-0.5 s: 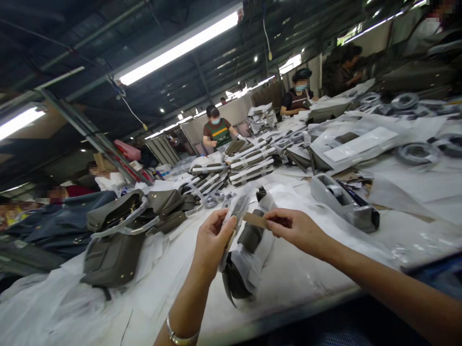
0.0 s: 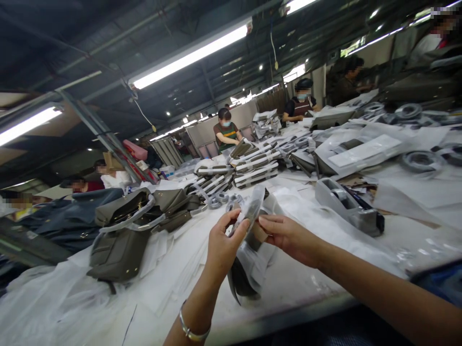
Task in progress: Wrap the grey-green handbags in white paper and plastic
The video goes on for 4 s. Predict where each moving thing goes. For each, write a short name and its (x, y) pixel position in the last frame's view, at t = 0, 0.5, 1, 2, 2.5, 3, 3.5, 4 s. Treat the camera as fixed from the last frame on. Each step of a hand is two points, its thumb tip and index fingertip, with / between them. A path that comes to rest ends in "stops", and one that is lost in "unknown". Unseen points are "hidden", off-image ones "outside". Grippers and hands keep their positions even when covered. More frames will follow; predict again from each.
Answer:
coiled strap in plastic: (249, 213) (254, 214) (255, 216) (261, 215) (261, 211) (258, 214) (245, 218) (247, 219)
small paper band: (259, 232) (243, 221) (254, 235) (250, 229) (251, 225) (248, 227) (241, 227) (241, 227)
left hand: (246, 221)/(244, 211) (247, 223)/(231, 202) (247, 228)/(243, 215) (249, 232)/(251, 225) (251, 243)/(256, 228) (249, 235)/(248, 226) (243, 230)/(236, 222) (244, 230)/(238, 224)
right hand: (260, 221)/(249, 223) (252, 222)/(246, 225) (258, 232)/(249, 225) (255, 231)/(254, 235) (254, 230)/(254, 234) (253, 229)/(249, 227) (353, 200)/(357, 206) (367, 207)/(367, 210)

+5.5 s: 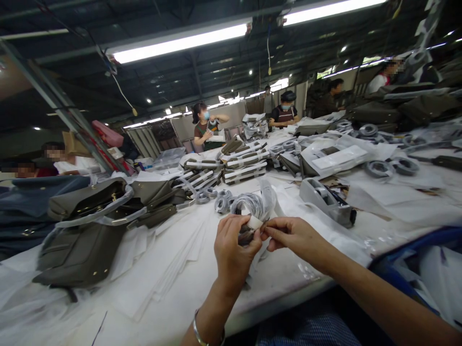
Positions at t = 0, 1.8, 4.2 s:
coiled strap in plastic: (251, 209) hidden (230, 216)

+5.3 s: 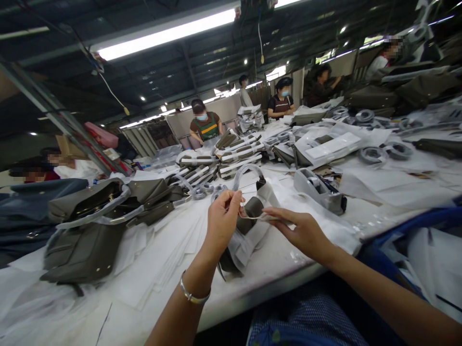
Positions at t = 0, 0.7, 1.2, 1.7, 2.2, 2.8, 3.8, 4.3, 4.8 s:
grey-green handbag with wrapped handle: (245, 235) (245, 235) (245, 235) (245, 235) (245, 235) (240, 233) (239, 236) (244, 241) (245, 245)
hang tag with string: (263, 217) (257, 235) (274, 240) (266, 246) (259, 240) (247, 241) hidden hidden hidden
left hand: (242, 192)/(244, 203) (254, 189)/(259, 202) (265, 195)/(269, 208) (257, 196)/(258, 207) (217, 222)/(219, 221) (208, 220)/(209, 225) (208, 230)/(216, 226) (220, 233)/(220, 221) (225, 245)/(235, 222)
right hand: (270, 222)/(263, 209) (260, 222)/(249, 212) (274, 221)/(275, 228) (255, 224)/(253, 225) (231, 219)/(236, 231) (229, 233)/(224, 217) (229, 217)/(229, 203) (227, 230)/(231, 227) (229, 233)/(222, 220)

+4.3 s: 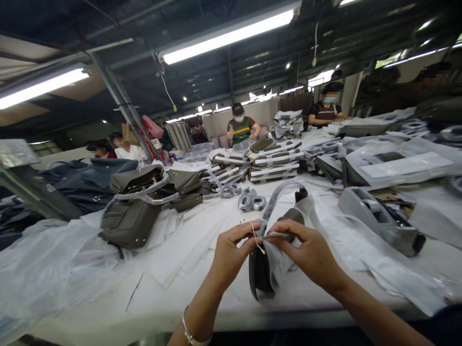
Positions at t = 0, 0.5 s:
left hand: (259, 238)/(260, 225) (265, 253)/(280, 231)
right hand: (270, 237)/(273, 234) (271, 241)/(265, 224)

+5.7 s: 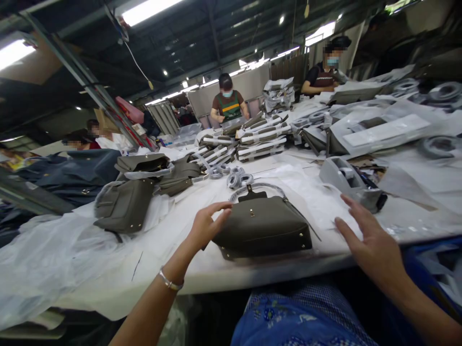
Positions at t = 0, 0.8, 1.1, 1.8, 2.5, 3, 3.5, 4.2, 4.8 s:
grey-green handbag with wrapped handle: (263, 227) (262, 227) (262, 230) (251, 225) (255, 228) (265, 227) (258, 221) stops
white wrapping paper sheet: (170, 216) (170, 216) (170, 216) (170, 216) (150, 235) (166, 216) (234, 226) (244, 224) (250, 220)
left hand: (232, 211)/(234, 204) (259, 265)/(261, 240) (262, 263)/(262, 237) (257, 258)/(258, 236) (260, 258)/(259, 240) (261, 256)/(261, 235) (259, 257)/(258, 235) (258, 263)/(260, 252) (257, 230)/(257, 216)

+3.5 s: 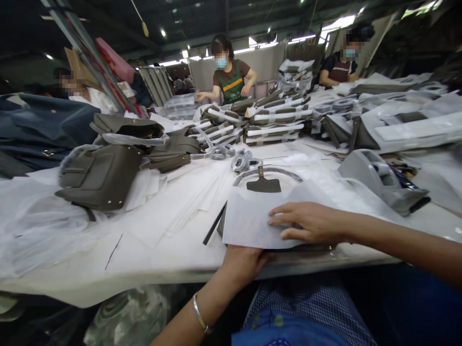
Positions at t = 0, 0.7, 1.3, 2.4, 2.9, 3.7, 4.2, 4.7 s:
grey-green handbag with wrapped handle: (271, 213) (271, 213) (271, 213) (271, 213) (271, 213) (272, 203) (271, 206) (271, 208)
white wrapping paper sheet: (263, 217) (279, 218) (285, 214) (276, 206) (274, 204) (273, 196) (271, 201) (272, 207)
left hand: (273, 256)/(274, 230) (279, 265)/(278, 251) (273, 224)/(272, 207) (275, 232)/(275, 212) (270, 236)/(274, 211) (262, 203)/(255, 201) (261, 203)/(253, 203) (272, 208)/(272, 203)
right hand: (280, 241)/(267, 225) (276, 233)/(261, 213) (285, 223)/(275, 216) (283, 223)/(270, 207) (285, 226)/(272, 208) (284, 200)/(287, 200) (279, 200)/(286, 202) (278, 206)/(286, 206)

